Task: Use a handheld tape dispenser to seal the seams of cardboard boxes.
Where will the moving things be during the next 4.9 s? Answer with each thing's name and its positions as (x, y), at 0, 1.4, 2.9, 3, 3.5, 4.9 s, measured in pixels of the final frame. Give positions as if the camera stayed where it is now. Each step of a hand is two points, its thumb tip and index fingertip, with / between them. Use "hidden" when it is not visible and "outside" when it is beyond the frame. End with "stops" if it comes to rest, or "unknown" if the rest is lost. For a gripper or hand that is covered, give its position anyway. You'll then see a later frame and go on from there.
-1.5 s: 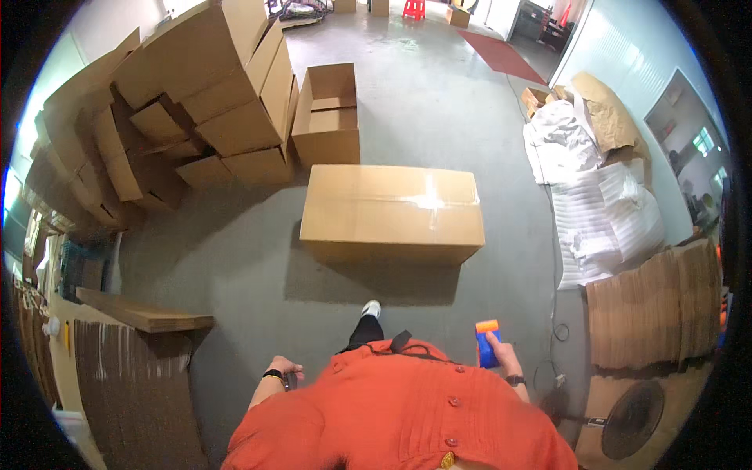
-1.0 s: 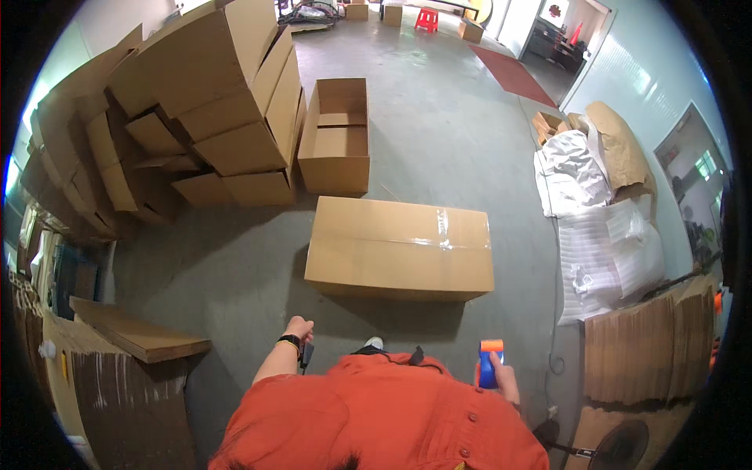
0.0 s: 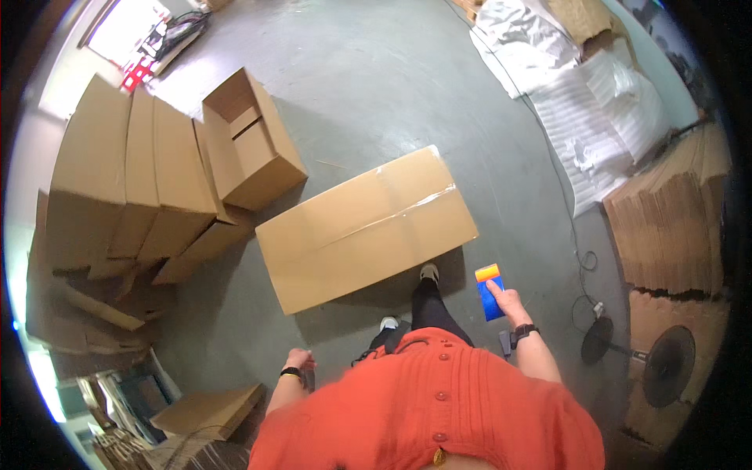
blue and orange tape dispenser: (490, 291) (476, 269) (557, 280) (553, 284) (483, 332) (389, 274)
large closed cardboard box: (368, 229) (393, 227) (470, 150) (469, 154) (449, 206) (447, 182)
left hand: (309, 351)/(312, 355) (421, 167)/(403, 165) (358, 155)/(353, 126) (359, 158)/(354, 128) (343, 195)/(349, 165) (334, 136)/(342, 149)
right hand: (489, 282)/(491, 298) (481, 262)/(468, 268) (549, 279)/(535, 274) (544, 283)/(531, 278) (484, 324)/(473, 321) (391, 266)/(400, 272)

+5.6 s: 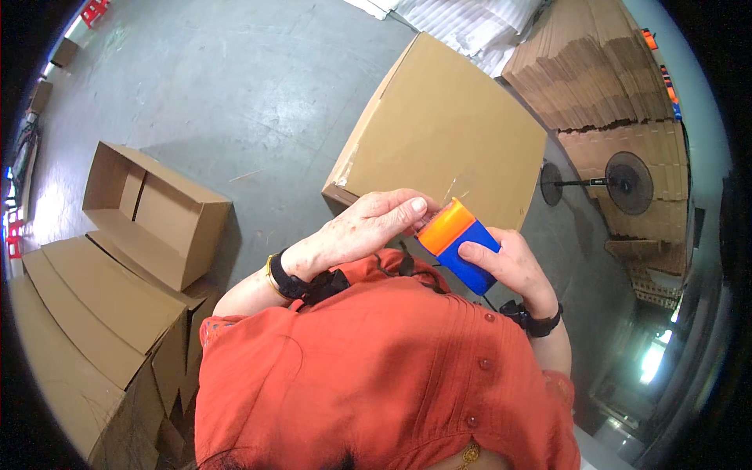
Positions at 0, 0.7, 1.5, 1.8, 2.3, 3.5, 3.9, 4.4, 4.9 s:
blue and orange tape dispenser: (461, 244) (456, 245) (454, 250) (455, 253) (455, 256) (435, 219) (435, 220) (429, 223) (423, 221)
left hand: (422, 202)/(438, 208) (422, 217)/(419, 214) (410, 215)/(406, 224) (409, 211)/(412, 213) (404, 243)/(418, 237) (399, 185)/(393, 184) (395, 182)/(391, 187) (390, 179)/(388, 182) (384, 178)/(383, 185)
right hand: (462, 246)/(462, 249) (458, 246)/(462, 250) (454, 254)/(459, 251) (455, 260)/(461, 254) (458, 294)/(462, 247) (429, 221)/(450, 213) (430, 222)/(452, 217) (425, 225)/(447, 220) (417, 222)/(442, 219)

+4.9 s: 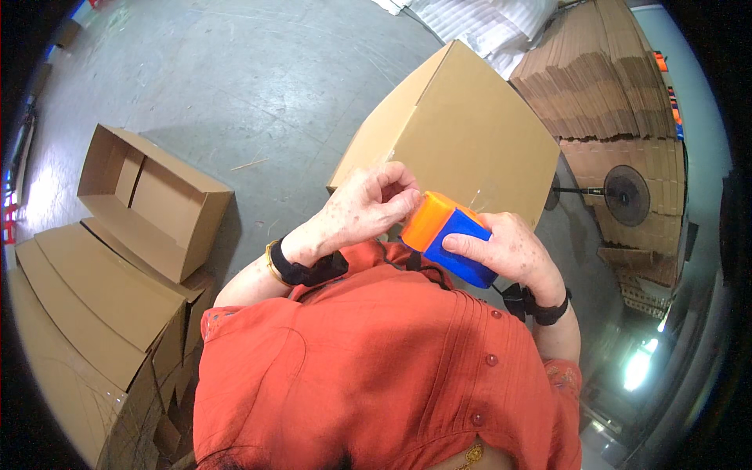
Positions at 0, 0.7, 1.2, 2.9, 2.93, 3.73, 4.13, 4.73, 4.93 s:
blue and orange tape dispenser: (450, 237) (469, 203) (421, 126) (408, 128) (405, 127) (395, 127) (399, 128) (411, 138) (409, 138)
left hand: (419, 195)/(415, 200) (356, 174)/(364, 161) (359, 178)/(381, 162) (368, 186)/(372, 198) (370, 186)/(375, 197) (383, 183)/(389, 188) (387, 180)/(389, 186) (388, 179)/(397, 186) (387, 186)/(394, 189)
right hand: (448, 241)/(464, 234) (471, 199)/(470, 191) (378, 106)/(420, 118) (366, 113)/(389, 117) (365, 113)/(386, 119) (354, 122)/(373, 127) (356, 128)/(376, 134) (374, 132)/(389, 135) (371, 130)/(389, 134)

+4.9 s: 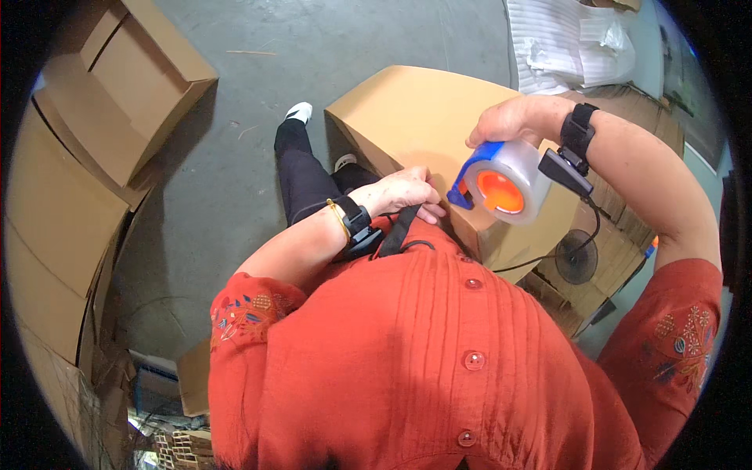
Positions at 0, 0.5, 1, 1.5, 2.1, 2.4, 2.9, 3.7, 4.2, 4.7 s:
blue and orange tape dispenser: (498, 182) (500, 174) (505, 181) (525, 199) (545, 210) (547, 221) (554, 240) (563, 253) stops
left hand: (438, 198)/(437, 196) (435, 180)/(438, 191) (437, 173)/(440, 187) (431, 169)/(433, 181) (459, 157)/(469, 170) (484, 172)/(496, 180) (500, 164)/(499, 196) (534, 200)/(529, 206) (560, 214)/(547, 211) (568, 199)/(548, 203)
right hand: (465, 143)/(478, 158) (467, 129)/(481, 144) (477, 130)/(485, 150) (510, 141)/(518, 162) (573, 182)/(554, 180) (580, 201)/(559, 189) (594, 233)/(571, 206) (599, 264)/(582, 217) (604, 267)/(583, 219) (600, 271)/(578, 222)

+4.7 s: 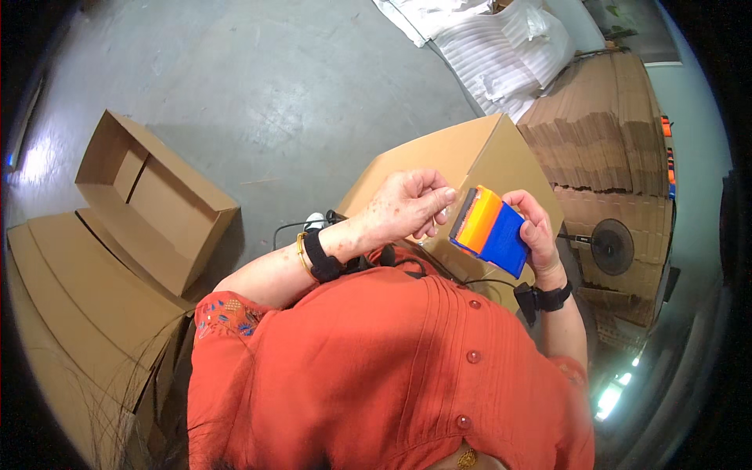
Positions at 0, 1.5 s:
blue and orange tape dispenser: (491, 230) (492, 259)
left hand: (454, 190)/(450, 202) (470, 220)/(465, 229)
right hand: (525, 225)/(501, 202) (518, 259)/(488, 251)

